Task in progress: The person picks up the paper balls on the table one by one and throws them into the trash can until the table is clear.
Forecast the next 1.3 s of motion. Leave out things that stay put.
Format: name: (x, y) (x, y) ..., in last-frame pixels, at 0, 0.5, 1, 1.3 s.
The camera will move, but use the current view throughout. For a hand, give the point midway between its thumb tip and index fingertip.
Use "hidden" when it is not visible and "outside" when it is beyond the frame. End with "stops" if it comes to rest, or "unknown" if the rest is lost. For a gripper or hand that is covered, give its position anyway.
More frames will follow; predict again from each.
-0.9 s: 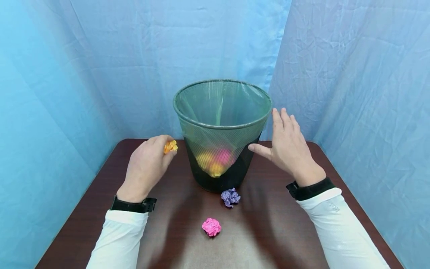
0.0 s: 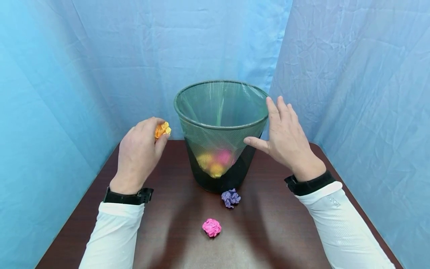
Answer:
orange crumpled paper ball: (163, 130) (160, 123) (166, 112) hidden
left hand: (168, 130) (167, 122) (172, 110) unknown
right hand: (259, 119) (254, 119) (251, 123) unknown

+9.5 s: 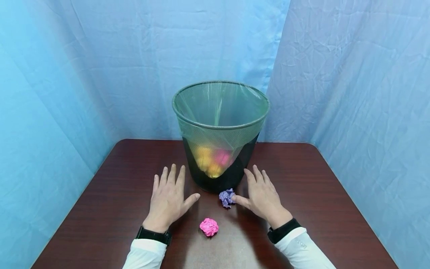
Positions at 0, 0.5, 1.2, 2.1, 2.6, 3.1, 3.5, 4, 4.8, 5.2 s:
purple crumpled paper ball: (227, 198) (227, 198) (227, 198) (227, 201) (227, 202) (232, 197) (243, 186) (250, 181) (258, 170) (263, 160)
right hand: (241, 182) (236, 189) (227, 195) (226, 202) (228, 202) (233, 197) (244, 187) (251, 181) (258, 170) (263, 160)

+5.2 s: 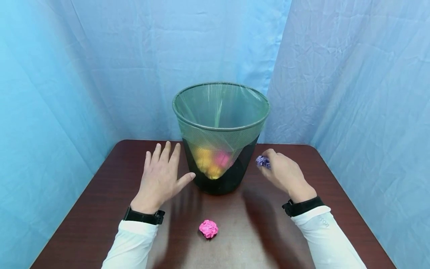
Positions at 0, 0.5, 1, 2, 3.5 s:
purple crumpled paper ball: (263, 161) (268, 153) (272, 146) (278, 135) (283, 111)
right hand: (263, 161) (267, 153) (272, 146) (277, 135) (282, 109)

